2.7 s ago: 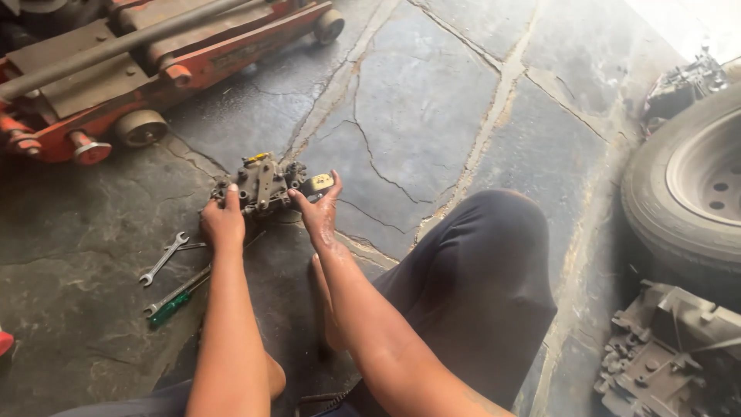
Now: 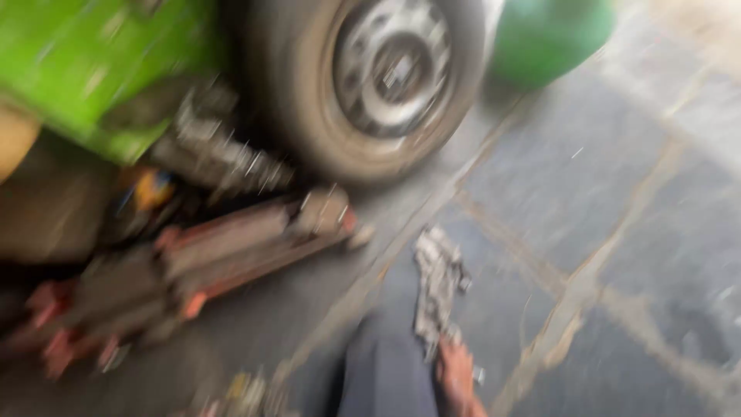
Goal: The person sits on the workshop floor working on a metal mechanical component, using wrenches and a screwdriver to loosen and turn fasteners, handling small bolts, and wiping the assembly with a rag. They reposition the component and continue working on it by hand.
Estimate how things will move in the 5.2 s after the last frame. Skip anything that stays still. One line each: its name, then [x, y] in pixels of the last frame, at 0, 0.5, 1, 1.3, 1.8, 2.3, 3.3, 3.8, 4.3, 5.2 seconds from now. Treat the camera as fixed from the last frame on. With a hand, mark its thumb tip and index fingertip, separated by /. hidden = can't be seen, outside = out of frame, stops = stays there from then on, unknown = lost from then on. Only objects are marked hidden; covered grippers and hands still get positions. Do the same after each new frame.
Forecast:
metal fuel injection pump: [241, 401] [276, 337] [270, 338] [279, 347] [270, 339] [286, 351] [266, 349] [274, 344] [271, 340] [288, 341]
dirty grey rag: [438, 290] [541, 232] [534, 270] [367, 397] [332, 355] [275, 368] [253, 379] [320, 321] [274, 348] [306, 344]
left hand: [220, 394]/[204, 405] [245, 328]/[225, 355] [221, 332]/[220, 346] [255, 344]/[232, 347] [241, 327]/[240, 334] [253, 321]/[247, 328] [244, 328]/[238, 338] [238, 329]/[236, 335] [243, 321]/[233, 328] [252, 326]/[252, 334]
right hand: [443, 358]/[441, 334] [536, 297]/[546, 280] [509, 275]/[505, 254] outside [345, 358]/[345, 339] outside/[268, 386] [258, 398]/[258, 379] [295, 329]/[296, 313] [274, 372]/[278, 355] [313, 362]/[310, 339]

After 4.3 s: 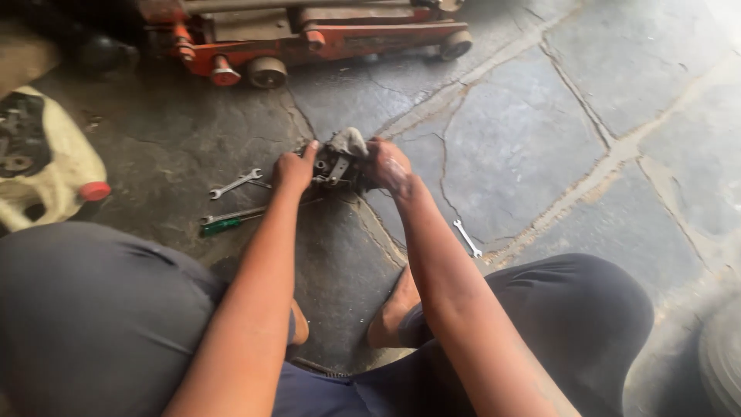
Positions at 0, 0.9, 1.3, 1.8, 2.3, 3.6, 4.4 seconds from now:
metal fuel injection pump: [333, 168] [348, 169] [337, 178] [334, 180] [342, 167] [345, 164] [345, 172]
dirty grey rag: [354, 148] [380, 146] [340, 138] [328, 169] [340, 115] [390, 108] [349, 176]
left hand: [314, 142]/[295, 163] [323, 147]/[312, 170] [314, 166]/[315, 170] [308, 178]/[312, 173] [306, 159]/[311, 168] [306, 154]/[300, 164] [328, 186]/[316, 152]
right hand: [354, 169]/[355, 157] [386, 160]/[382, 145] [322, 181]/[325, 153] [342, 203]/[345, 179] [350, 105]/[347, 101] [411, 104]/[398, 86] [363, 198]/[351, 181]

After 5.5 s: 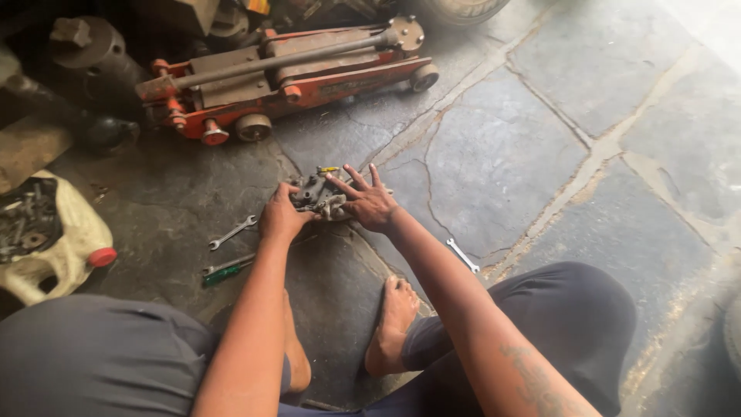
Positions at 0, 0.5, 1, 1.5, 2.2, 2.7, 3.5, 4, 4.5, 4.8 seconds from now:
metal fuel injection pump: [322, 195] [324, 196] [316, 197] [317, 193] [322, 195] [328, 206] [326, 218] [329, 228] stops
dirty grey rag: [340, 203] [412, 169] [263, 160] [316, 182] [252, 132] [326, 185] [315, 183] [334, 181] [342, 194] [314, 212]
left hand: [316, 217]/[293, 191] [319, 214]/[292, 186] [265, 156]/[250, 152] [299, 185]/[303, 182] [213, 118]/[220, 115] [318, 181]/[312, 189] [310, 172]/[306, 168] [335, 209]/[339, 201] [345, 202]/[352, 193] [297, 223]/[306, 224]
right hand: [351, 213]/[336, 204] [425, 153]/[415, 148] [333, 149]/[321, 148] [331, 196]/[334, 164] [333, 199]/[337, 164] [338, 201]/[349, 166] [351, 233]/[343, 188] [384, 186]/[390, 163] [396, 179]/[403, 166] [396, 178]/[400, 167]

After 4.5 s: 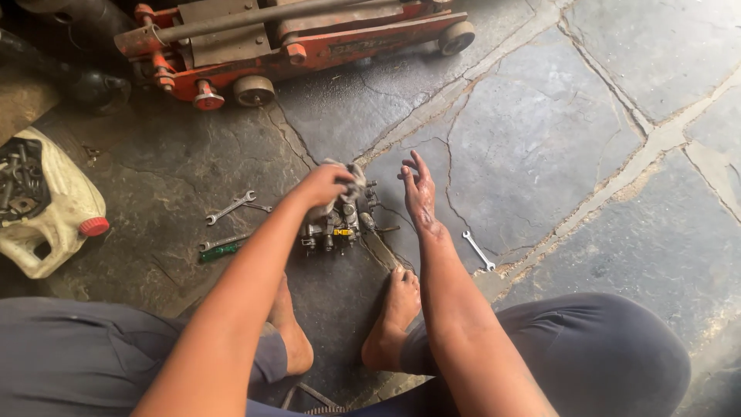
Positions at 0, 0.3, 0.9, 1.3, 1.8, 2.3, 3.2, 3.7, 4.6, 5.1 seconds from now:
metal fuel injection pump: [333, 217] [333, 217] [333, 217] [333, 217] [333, 217] [333, 217] [333, 217] [333, 217] [320, 218] [308, 197]
dirty grey rag: [343, 181] [311, 201] [367, 187] [359, 178] [309, 183] [307, 221] [279, 251] [292, 211] [377, 254] [366, 225]
left hand: [345, 190]/[354, 180] [290, 213]/[301, 214] [372, 208]/[370, 175] [356, 190]/[359, 163] [301, 186]/[303, 174] [283, 240]/[300, 230] [252, 268]/[251, 264] [247, 158]/[288, 175] [302, 232]/[290, 249] [295, 202]/[275, 201]
right hand: [404, 168]/[414, 152] [403, 167]/[410, 153] [403, 166]/[407, 155] [405, 168]/[409, 156] [400, 167]/[402, 158] [397, 165]/[396, 158] [365, 161]/[364, 150] [296, 209]/[275, 173] [358, 253]/[370, 241] [345, 221]/[357, 208]

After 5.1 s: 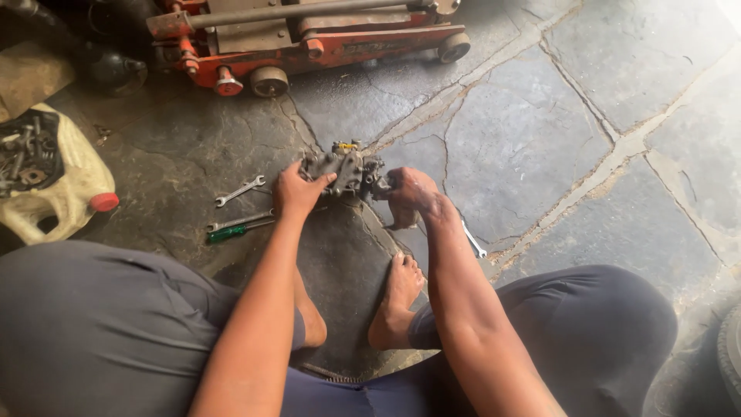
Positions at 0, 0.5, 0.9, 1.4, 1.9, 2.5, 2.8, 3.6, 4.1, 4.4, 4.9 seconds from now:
metal fuel injection pump: [342, 173] [347, 130] [343, 128] [348, 131] stops
dirty grey rag: [397, 203] [403, 127] [406, 92] [337, 127] [332, 132] [342, 136] [351, 164] [347, 167] [382, 135] [355, 159] [369, 129]
left hand: [334, 174]/[311, 173] [332, 104]/[313, 98] [321, 86]/[306, 95] [332, 142]/[320, 127] [342, 159]/[315, 124] [332, 154]/[334, 141] [344, 175]/[343, 164] [321, 191]/[321, 187] [358, 148]/[374, 120] [330, 175]/[347, 157] [380, 175]/[369, 133]
right hand: [378, 197]/[389, 187] [396, 125]/[394, 115] [397, 104]/[401, 79] [347, 115]/[346, 100] [560, 33]/outside [521, 133]/[502, 90] [526, 135]/[504, 92] [526, 141]/[504, 95] [530, 141]/[506, 87] [527, 148]/[506, 103] [523, 156]/[493, 111]

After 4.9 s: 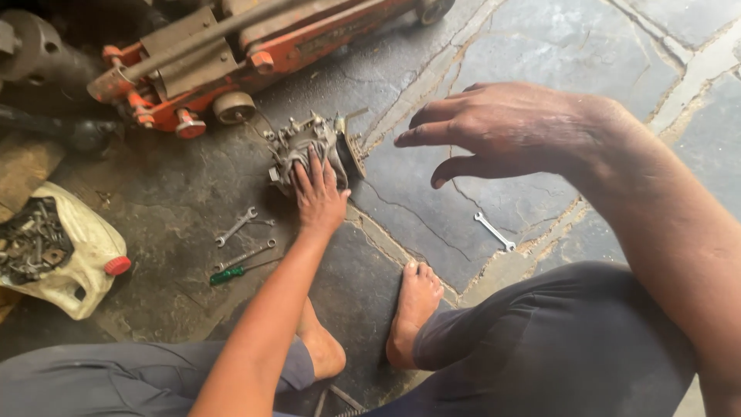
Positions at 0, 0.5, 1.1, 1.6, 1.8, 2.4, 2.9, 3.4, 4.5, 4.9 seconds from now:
metal fuel injection pump: [310, 154] [310, 154] [310, 154] [310, 154] [310, 154] [310, 154] [310, 154] [310, 154] [314, 176] [315, 183]
dirty grey rag: [310, 159] [319, 162] [302, 158] [322, 166] [338, 159] [306, 186] [287, 247] [240, 243] stops
left hand: [349, 193]/[321, 155] [334, 189]/[306, 151] [339, 189]/[320, 152] [325, 180]/[337, 165] [343, 180]/[359, 153] [306, 203]/[312, 198] [293, 247]/[294, 231] [252, 137]/[246, 139] [325, 207]/[292, 169] [317, 222]/[287, 165]
right hand: [435, 192]/[389, 145] [438, 180]/[397, 132] [439, 174]/[398, 126] [441, 174]/[396, 128] [437, 175]/[392, 128] [439, 175]/[394, 127] [449, 190]/[406, 140] [436, 173]/[439, 156] [465, 149]/[457, 119] [499, 227]/[499, 205]

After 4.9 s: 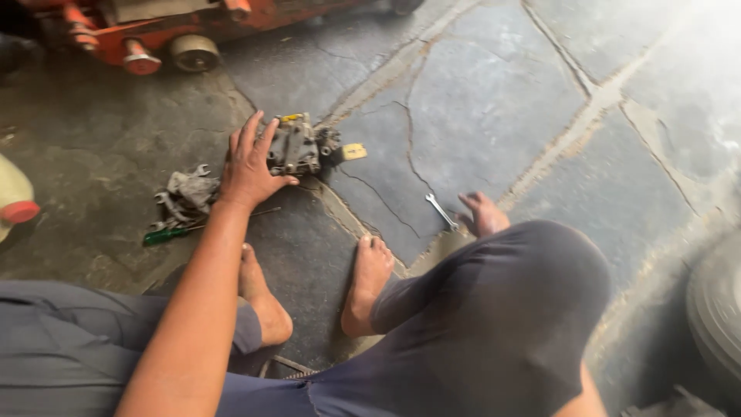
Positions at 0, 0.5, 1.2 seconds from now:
small silver open-ended wrench: [441, 212] [446, 207] [429, 21]
left hand: [296, 185]/[275, 119] [297, 174]/[240, 119] [301, 177]/[245, 133]
right hand: [457, 215]/[459, 195] [459, 216]/[463, 211] outside/[442, 3]

